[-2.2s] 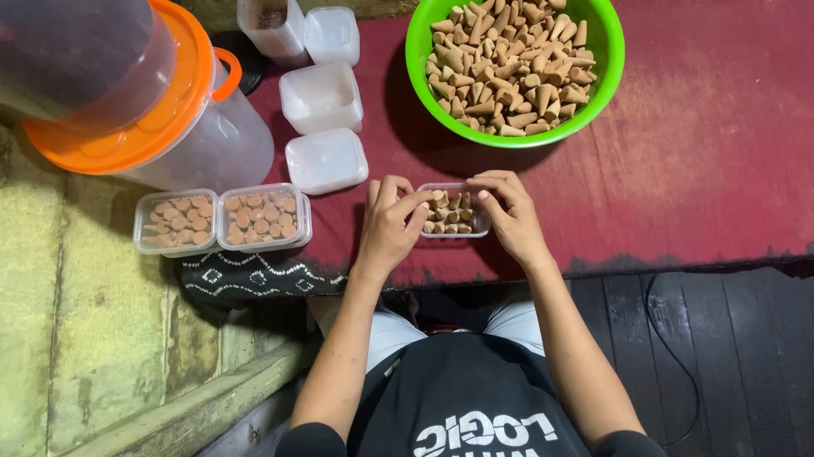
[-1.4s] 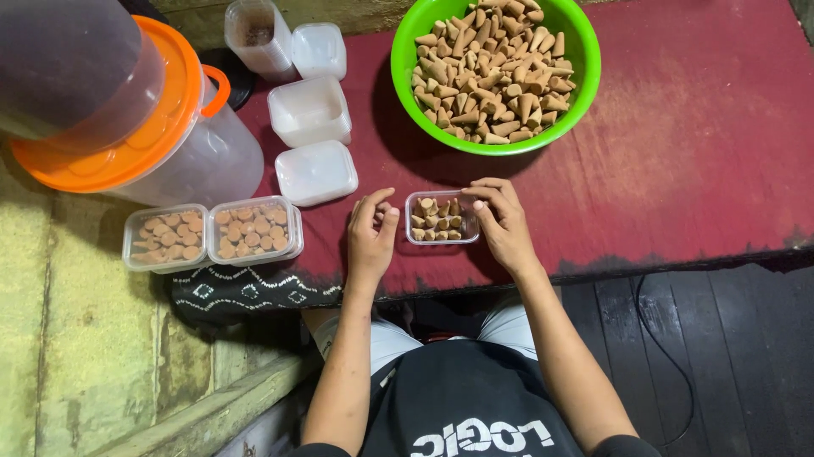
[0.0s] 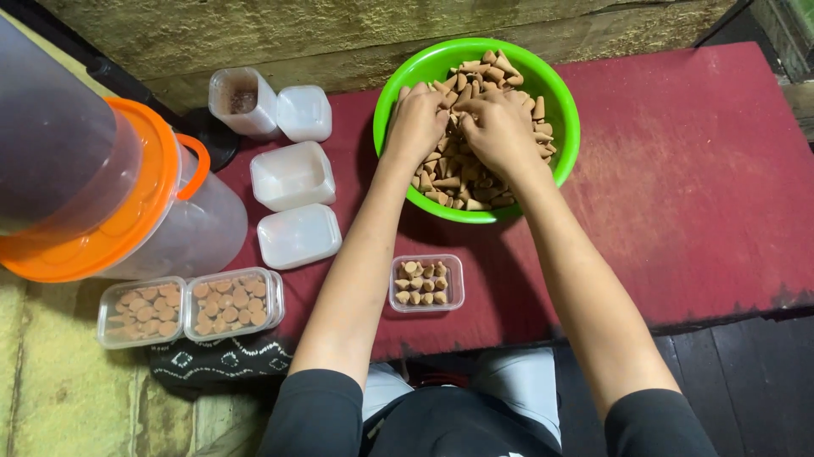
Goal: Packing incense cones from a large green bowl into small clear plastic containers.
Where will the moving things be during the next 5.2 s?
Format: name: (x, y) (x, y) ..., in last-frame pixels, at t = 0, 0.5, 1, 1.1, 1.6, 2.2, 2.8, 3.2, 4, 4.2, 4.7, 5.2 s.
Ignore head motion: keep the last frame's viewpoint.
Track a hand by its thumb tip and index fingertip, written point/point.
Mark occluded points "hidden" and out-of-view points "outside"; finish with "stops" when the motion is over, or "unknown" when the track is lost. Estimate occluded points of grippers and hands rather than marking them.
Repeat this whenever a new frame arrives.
tan incense cone: hidden hidden (444, 138) (442, 154) (425, 245) (417, 287) (421, 276) stops
left hand: (445, 114)/(447, 102) (447, 118)/(444, 119) (430, 126)/(429, 127) (429, 146)/(430, 145) (410, 228)/(415, 228) (415, 281)/(415, 276) (417, 279)/(412, 270) (418, 278)/(411, 271) (416, 275)/(416, 279) (415, 273)/(416, 279) (415, 272)/(417, 271) (419, 273)/(416, 271)
right hand: (466, 116)/(457, 107) (461, 120)/(464, 121) (453, 147)/(447, 127) (453, 158)/(448, 140) (434, 256)/(428, 240) (425, 283)/(423, 273) (425, 280)/(431, 269) (427, 283)/(424, 272) (448, 275)/(439, 266) (444, 278)/(435, 270) stops

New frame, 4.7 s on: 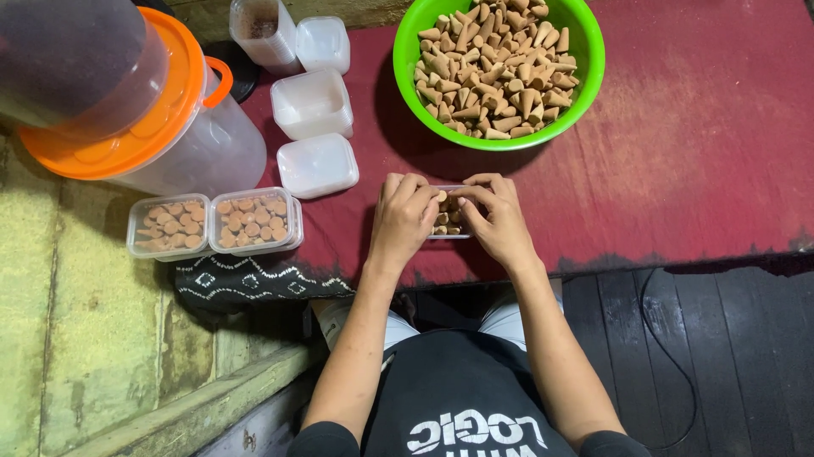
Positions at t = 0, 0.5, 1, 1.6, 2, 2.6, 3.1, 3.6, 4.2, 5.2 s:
left hand: (434, 197)/(435, 197) (438, 200)/(434, 198) (439, 201)/(434, 194) (414, 199)/(417, 196) (420, 205)/(426, 199) (444, 208)/(447, 200) (443, 209)/(447, 199) (443, 207)/(443, 195) (452, 215)/(446, 198) (425, 169)/(427, 163)
right hand: (462, 204)/(454, 196) (461, 205)/(452, 196) (462, 205)/(454, 196) (462, 205)/(454, 195) (463, 203)/(454, 193) (468, 202)/(461, 195) (470, 196)/(461, 195) (474, 194)/(465, 192) (473, 198)/(466, 195) (486, 178)/(476, 176)

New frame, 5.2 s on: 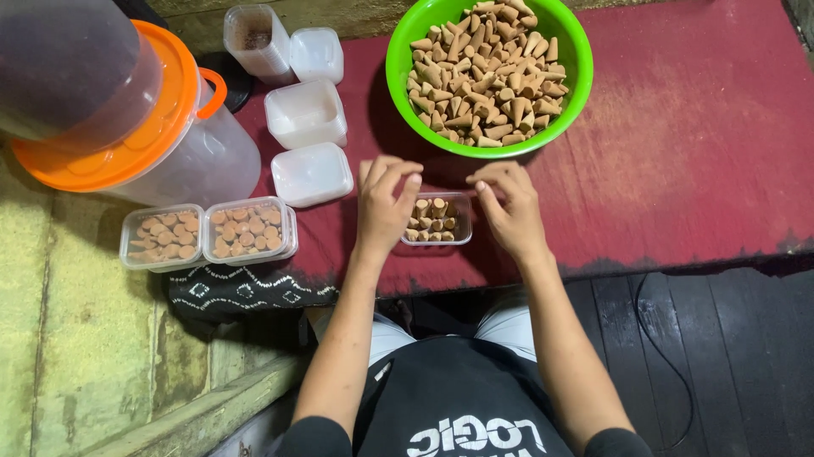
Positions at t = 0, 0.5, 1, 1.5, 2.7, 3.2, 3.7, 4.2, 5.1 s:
tan incense cone: hidden hidden hidden (457, 98) (451, 185) (447, 204) stops
left hand: (418, 175)/(421, 169) (449, 99)/(463, 81) (456, 107)/(466, 79) (450, 95)/(448, 90) (446, 190)/(441, 184) (443, 207)/(442, 205) (443, 207)/(440, 204) (450, 206)/(450, 202) (445, 212)/(444, 208)
right hand: (479, 184)/(469, 182) (477, 106)/(462, 95) (480, 108)/(483, 96) (479, 104)/(475, 101) (465, 195)/(463, 185) (459, 196)/(454, 184) stops

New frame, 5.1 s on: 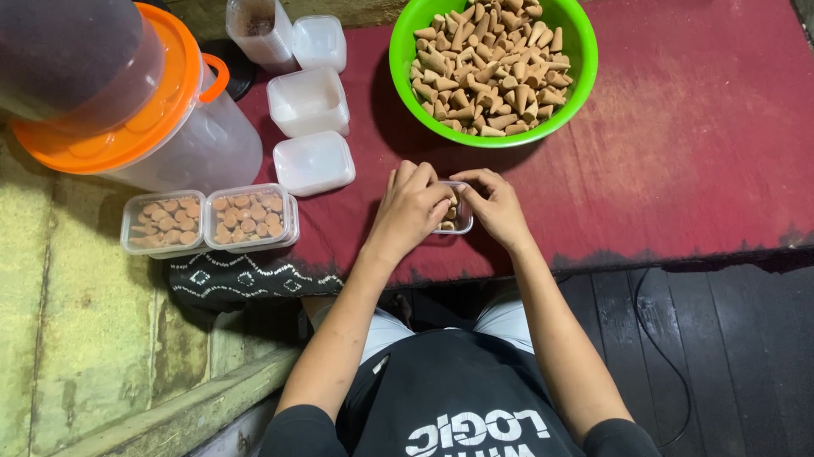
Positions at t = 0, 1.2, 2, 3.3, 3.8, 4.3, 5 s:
right hand: (458, 188)/(452, 178) (460, 187)/(454, 180) (462, 187)/(454, 180) (460, 189)/(453, 179) (476, 203)/(470, 186) stops

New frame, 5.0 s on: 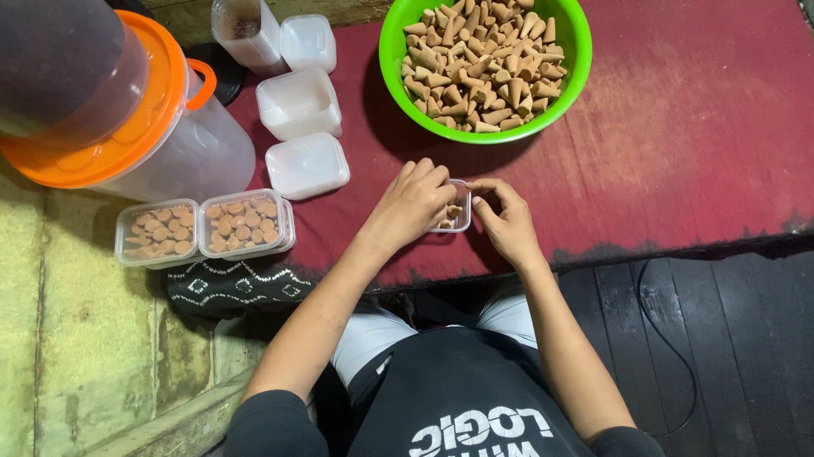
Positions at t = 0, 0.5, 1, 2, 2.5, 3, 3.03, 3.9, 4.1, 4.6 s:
left hand: (445, 204)/(442, 201) (446, 207)/(443, 202) (450, 206)/(441, 201) (457, 201)/(451, 193) (451, 198)/(448, 189) (451, 196)/(442, 194) (450, 196)/(442, 194) (421, 193)/(422, 188) (433, 199)/(429, 192) (431, 201)/(435, 184)
right hand: (474, 199)/(468, 183) (474, 199)/(467, 183) (474, 200)/(467, 183) (457, 187)/(454, 177) (457, 190)/(453, 178) (455, 190)/(451, 175) (455, 191)/(451, 175) (465, 186)/(456, 173) (467, 188)/(456, 175) (460, 190)/(454, 175)

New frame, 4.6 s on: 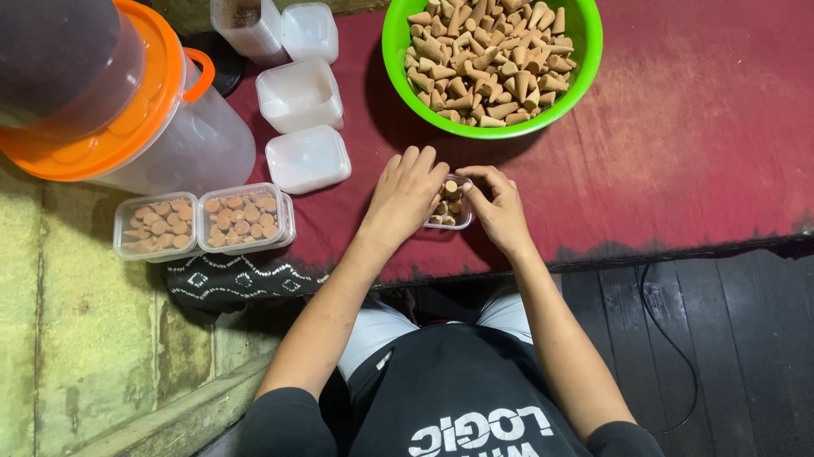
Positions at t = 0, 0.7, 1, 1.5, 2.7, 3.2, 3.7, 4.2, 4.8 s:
left hand: (433, 195)/(437, 178) (437, 199)/(440, 174) (407, 177)/(409, 171) (417, 200)/(416, 198) (403, 188)/(404, 184) (377, 180)/(380, 192) (375, 180)/(374, 190) (434, 104)/(430, 111) (513, 68)/(518, 57)
right hand: (463, 185)/(457, 169) (457, 185)/(453, 169) (462, 182)/(456, 166) (465, 195)/(461, 177) (467, 187)/(457, 181) (476, 185)/(475, 168) (502, 175)/(497, 165) (528, 122)/(519, 106) (536, 69)/(527, 54)

